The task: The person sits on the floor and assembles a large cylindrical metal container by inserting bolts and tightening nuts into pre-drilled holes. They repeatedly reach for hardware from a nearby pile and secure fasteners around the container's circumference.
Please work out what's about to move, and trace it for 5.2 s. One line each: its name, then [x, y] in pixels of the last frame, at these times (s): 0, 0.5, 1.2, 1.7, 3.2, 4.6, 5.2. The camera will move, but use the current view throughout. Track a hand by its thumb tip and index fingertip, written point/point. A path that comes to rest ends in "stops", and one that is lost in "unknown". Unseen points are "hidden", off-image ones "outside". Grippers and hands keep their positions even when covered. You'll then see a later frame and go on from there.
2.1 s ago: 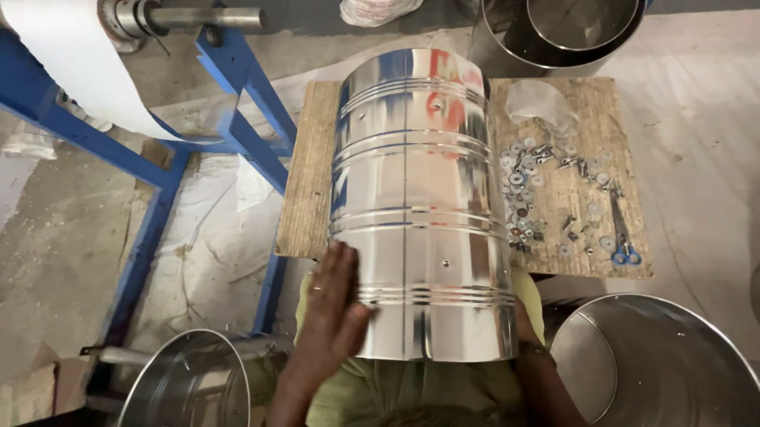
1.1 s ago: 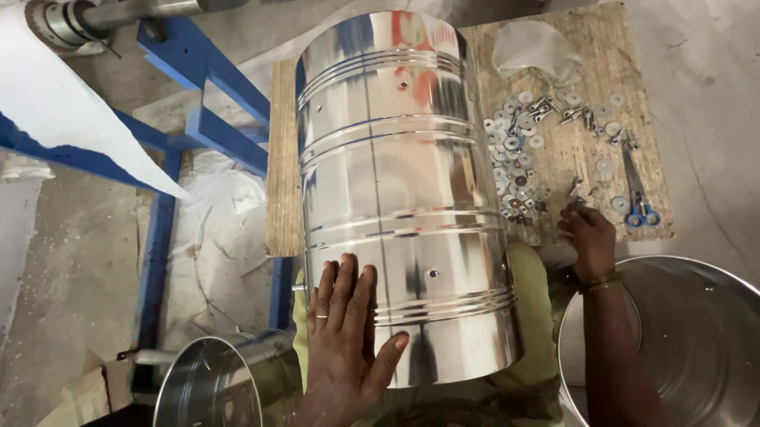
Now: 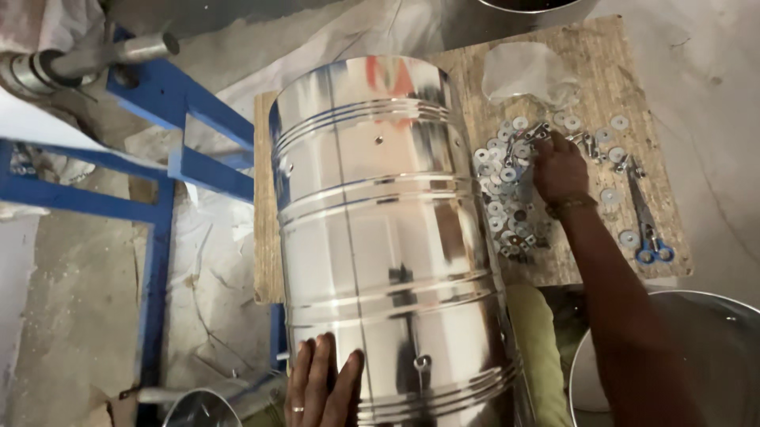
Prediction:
pile of bolts, nuts and washers: [522, 172] [532, 193] [524, 204] [521, 202] [540, 204] [536, 210] [536, 210]
left hand: [360, 377]/[352, 354] [343, 369]/[336, 365] [340, 371]/[336, 365] [345, 364]/[339, 355] [377, 407]/[340, 360] [373, 409]/[340, 346] [372, 407]/[341, 347]
right hand: [538, 158]/[537, 141] [550, 178]/[548, 158] [562, 166]/[590, 143] [559, 212]/[559, 203] [481, 213]/[480, 185] [641, 244]/[644, 244] [589, 247]/[585, 245]

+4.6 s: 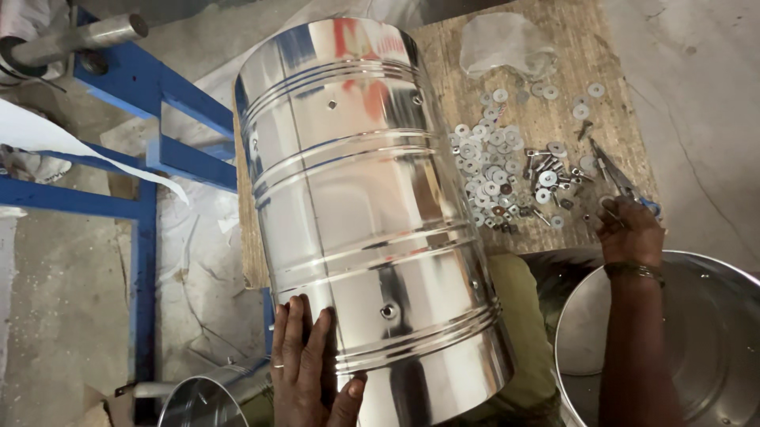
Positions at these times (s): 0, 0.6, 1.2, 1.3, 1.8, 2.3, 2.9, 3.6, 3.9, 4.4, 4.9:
large ribbed steel cylinder: [362, 216] [367, 220] [364, 216] [368, 220] [367, 221] [360, 244] [358, 254] [370, 235] [354, 236] [354, 235] [361, 240]
steel bolt: hidden [541, 218] [541, 218] [541, 217] [556, 218] [524, 246] [388, 358] [363, 346] [343, 331] [345, 331] [361, 332]
flat metal washer: [613, 206] [613, 206] [613, 206] [613, 206] [613, 206] [613, 206] [613, 206] [620, 196] [623, 193] [627, 187] [616, 179]
left hand: [357, 371]/[322, 314] [356, 371]/[323, 315] [355, 371]/[321, 316] [355, 374]/[322, 316] [355, 369]/[323, 311] [369, 367]/[332, 316] [394, 373]/[381, 330] [371, 353]/[366, 319] [351, 339]/[348, 309] [353, 335]/[349, 316] [360, 334]/[366, 310]
right hand: [622, 207]/[625, 207] [573, 213]/[569, 212] [556, 217]/[559, 211] [544, 220]/[549, 214] [565, 213]/[562, 218] [542, 240]/[529, 229] [421, 342]/[404, 329] [615, 200]/[618, 190] [618, 190]/[633, 193] [635, 178]/[639, 179] [624, 175]/[630, 171]

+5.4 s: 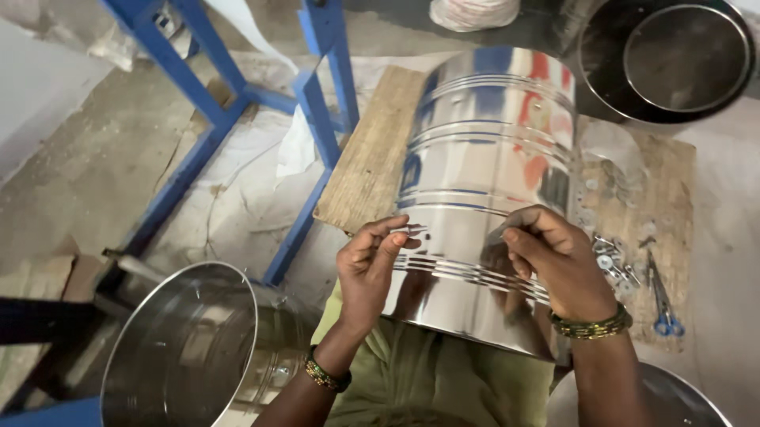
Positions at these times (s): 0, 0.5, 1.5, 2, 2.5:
large ribbed steel cylinder: [487, 199] [448, 208] [431, 202] [427, 204] [423, 206]
steel bolt: [406, 230] [389, 248] [389, 247] hidden hidden
flat metal washer: [557, 266] [404, 244] [391, 244] hidden hidden
left hand: [402, 236]/[405, 220] [384, 251]/[386, 238] [390, 254]/[392, 240] [396, 252]/[395, 246] [417, 253]/[414, 243]
right hand: [514, 233]/[508, 232] [426, 241]/[426, 237] [424, 248]/[423, 240] [434, 245]/[434, 237] [463, 403]/[460, 392]

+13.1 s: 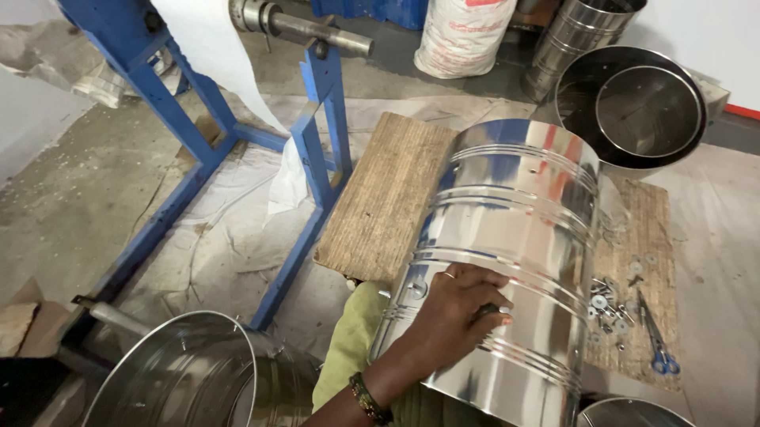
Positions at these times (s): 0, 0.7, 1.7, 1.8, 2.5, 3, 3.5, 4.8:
large ribbed steel cylinder: [499, 270] [492, 257] [477, 252] [477, 252] [486, 250] [520, 248] [522, 248] [514, 248]
steel bolt: [499, 311] [454, 292] [390, 294] [387, 295] [431, 288] [436, 286] stops
left hand: [506, 322]/[504, 310] [461, 304]/[462, 290] [393, 297]/[396, 290] [391, 296]/[394, 289] [502, 344]/[504, 321] [495, 342]/[495, 329] [495, 339]/[491, 329] [486, 330]/[486, 321]

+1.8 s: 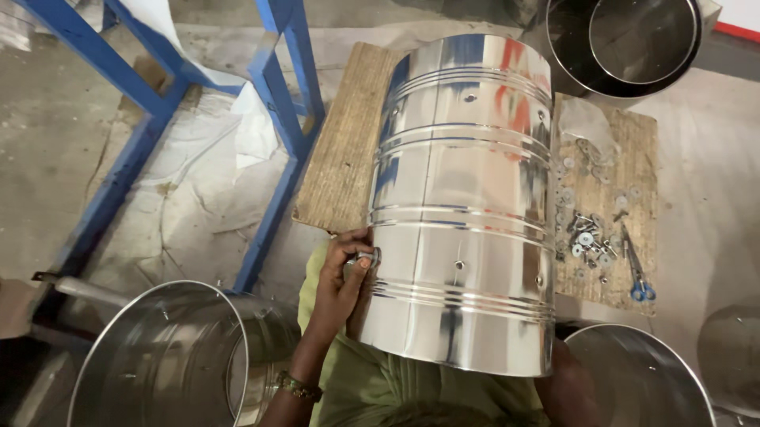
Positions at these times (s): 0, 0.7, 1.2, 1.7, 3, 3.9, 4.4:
large ribbed steel cylinder: [461, 204] [469, 202] [502, 199] [504, 199] [496, 200] [502, 206] [501, 207]
steel bolt: [365, 256] [405, 249] [410, 247] [411, 250] [411, 246] [411, 254] [407, 256]
steel bolt: hidden hidden hidden hidden hidden [584, 278] [564, 311]
left hand: [368, 257]/[371, 250] [481, 301]/[483, 278] [475, 299]/[474, 287] [474, 296]/[470, 287] [465, 288]/[465, 279] [472, 293]/[469, 284] [468, 297]/[464, 290]
right hand: [535, 357]/[544, 338] [527, 367]/[528, 339] [539, 313]/[546, 290] [532, 304]/[538, 291] [594, 258]/[593, 252] [579, 266]/[582, 266] [575, 313]/[570, 310]

